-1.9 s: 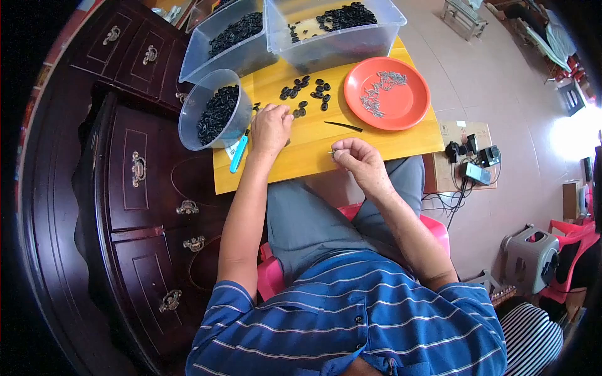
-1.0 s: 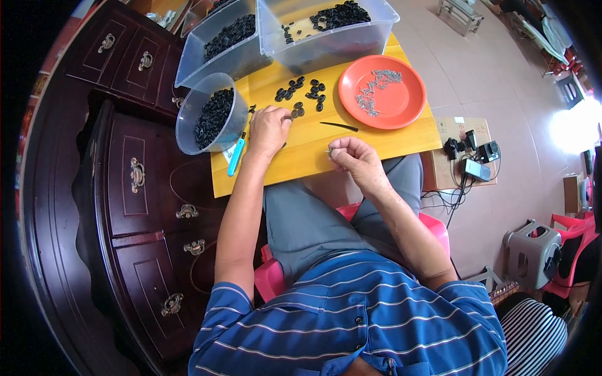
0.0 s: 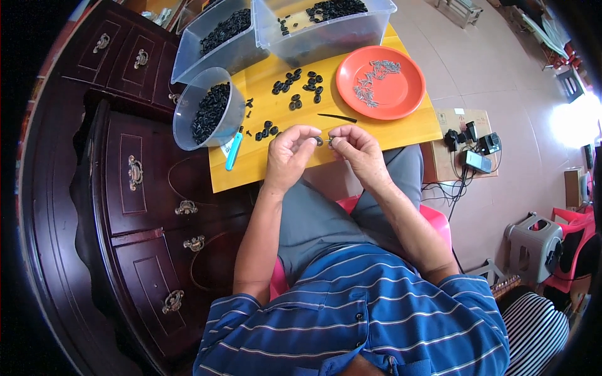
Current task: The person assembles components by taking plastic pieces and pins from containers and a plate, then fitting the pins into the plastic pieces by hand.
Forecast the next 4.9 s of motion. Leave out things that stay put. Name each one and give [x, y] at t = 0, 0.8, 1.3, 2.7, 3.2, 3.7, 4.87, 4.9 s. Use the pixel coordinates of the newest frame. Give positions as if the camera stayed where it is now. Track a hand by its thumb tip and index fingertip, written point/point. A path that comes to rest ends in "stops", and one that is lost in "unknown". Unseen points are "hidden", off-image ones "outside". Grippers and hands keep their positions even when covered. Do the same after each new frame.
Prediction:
black oval plastic piece with pin: [331, 141] [344, 132] [344, 133] [330, 146] stops
black oval plastic cap: [319, 141] [346, 156] hidden [322, 146] [324, 146] [327, 145] stops
left hand: [312, 142]/[316, 133] [342, 154]/[344, 149] [358, 174]/[358, 168] [322, 154]/[322, 137] [324, 153]/[327, 138] [333, 155]/[327, 125] [333, 149]/[332, 139] [333, 149]/[332, 139]
right hand: [335, 139]/[332, 134] [348, 132]/[345, 128] [348, 133]/[347, 129] [335, 145]/[331, 142] [333, 146]/[329, 145] [334, 141]/[329, 144] [339, 142]/[334, 145] [339, 142]/[334, 145]

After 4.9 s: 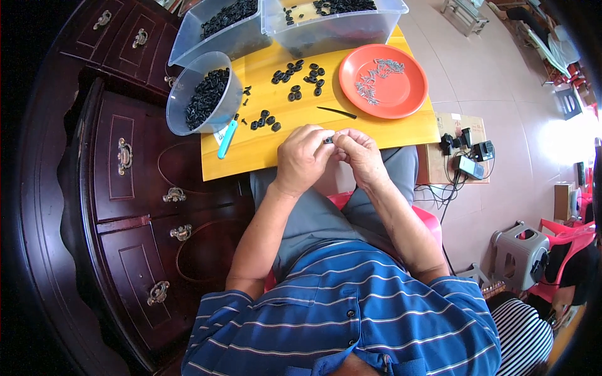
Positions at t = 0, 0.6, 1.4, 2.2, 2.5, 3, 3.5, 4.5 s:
left hand: [331, 143]/[331, 133] [325, 147]/[324, 135] [303, 100]/[299, 90] [305, 86]/[300, 84] [335, 119]/[331, 121] [346, 88]/[342, 88] [356, 76]/[355, 74] [356, 77]/[363, 74]
right hand: [337, 137]/[332, 139] [333, 138]/[329, 141] [327, 143]/[323, 145] [324, 142]/[321, 142] [338, 127]/[337, 124] [340, 130]/[340, 125] [331, 135]/[329, 129] [332, 136]/[331, 129]

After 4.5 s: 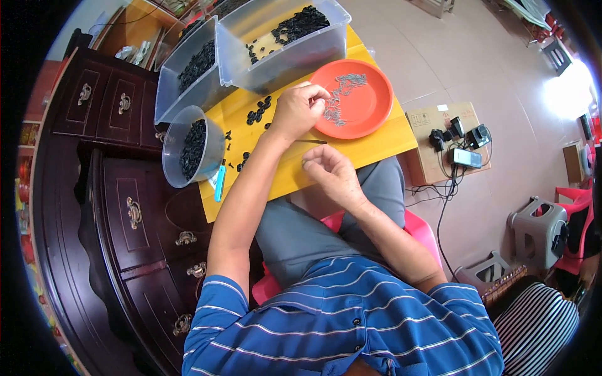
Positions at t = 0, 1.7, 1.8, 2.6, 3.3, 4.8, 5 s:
small metal pin: [326, 101] [301, 169] [300, 169] [305, 170] stops
left hand: [320, 102]/[326, 98] [295, 170]/[295, 159] [296, 170]/[295, 159] [300, 170]/[301, 161] [268, 126]/[267, 120] [292, 166]/[291, 157] [297, 170]/[294, 157]

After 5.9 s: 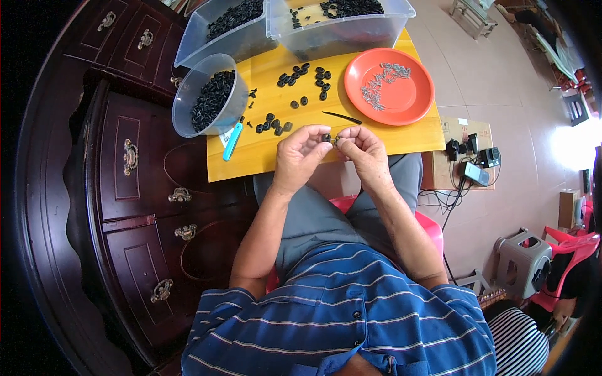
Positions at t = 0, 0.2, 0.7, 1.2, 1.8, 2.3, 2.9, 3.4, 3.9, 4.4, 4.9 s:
black oval plastic piece: [338, 140] [338, 140] [338, 140] [337, 140] [335, 140] [334, 140] [337, 140] [333, 144] [283, 143] [281, 142] hidden
black oval plastic cap: [326, 138] [326, 138] [325, 137] [326, 138] [330, 140] [332, 140] [335, 140] [331, 145] [282, 144] [281, 142] hidden
left hand: [329, 146]/[328, 130] [328, 145]/[328, 131] [328, 145]/[328, 130] [328, 146]/[328, 131] [331, 148]/[332, 134] [338, 154]/[337, 129] [337, 145]/[338, 131] [334, 147]/[335, 137] [288, 147]/[283, 138] [288, 147]/[283, 136] [286, 134]/[269, 111]
right hand: [340, 141]/[340, 137] [341, 140]/[340, 137] [342, 141]/[341, 138] [340, 142]/[340, 137] [339, 142]/[338, 138] [340, 137]/[334, 141] [346, 136]/[340, 140] [342, 140]/[337, 143] [314, 168]/[312, 176] [309, 183]/[306, 189] [309, 163]/[289, 171]

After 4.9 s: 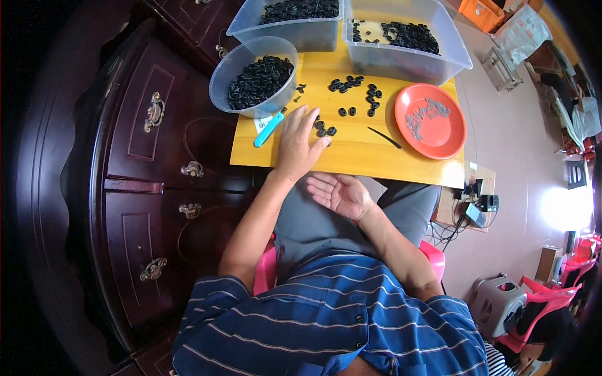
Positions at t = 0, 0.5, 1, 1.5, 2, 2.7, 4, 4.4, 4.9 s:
small bunch of assembled black oval pieces: [322, 127] [334, 147] [339, 172] [342, 195] [335, 197] hidden hidden hidden hidden
clear rectangular bin of black oval pieces: [403, 39] [403, 39] [403, 39] [403, 39] [403, 39] [403, 39] [392, 32] stops
left hand: [327, 138]/[318, 111] [340, 158]/[340, 139] [355, 192]/[359, 176] [354, 141]/[351, 120] [349, 129]/[348, 109] [339, 133]/[341, 125] [376, 23]/[378, 21] [381, 16]/[383, 12] [386, 38]/[367, 30]
right hand: [335, 171]/[314, 174] [337, 164]/[315, 169] [350, 167]/[333, 163] [341, 178]/[334, 182] [335, 174]/[323, 181] outside [457, 47]/[458, 46] stops

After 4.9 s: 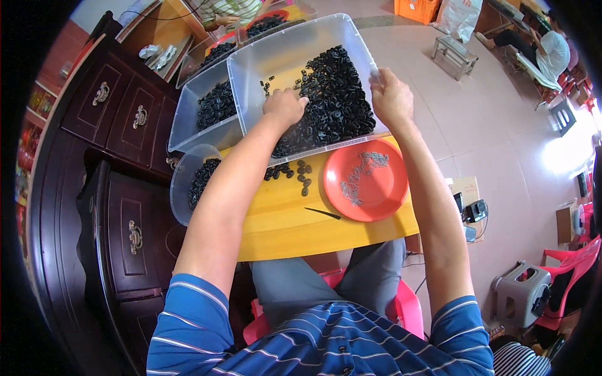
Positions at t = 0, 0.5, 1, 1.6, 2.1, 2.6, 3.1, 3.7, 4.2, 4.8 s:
clear rectangular bin of black oval pieces: [307, 91] [307, 90] [305, 91] [306, 90] [309, 89] [317, 97] stops
handful of black oval plastic pieces: hidden hidden hidden [328, 109] [302, 88] [257, 102] [275, 187] [289, 197] [286, 198] [283, 194]
left hand: [307, 99]/[289, 95] [328, 98]/[311, 96] [340, 97]/[327, 93] [347, 100]/[336, 102] [306, 69]/[307, 81] [244, 77]/[252, 84] [262, 171]/[271, 177] [265, 172]/[274, 174] [257, 182]/[268, 181] [279, 196]/[276, 187]
right hand: [376, 81]/[377, 76] [375, 84]/[375, 77] [375, 82]/[377, 79] [374, 78]/[378, 77] [372, 74]/[376, 71] [371, 59]/[376, 50] [305, 219]/[302, 212] [300, 230]/[297, 218] [299, 230]/[295, 219] [293, 217]/[285, 201]

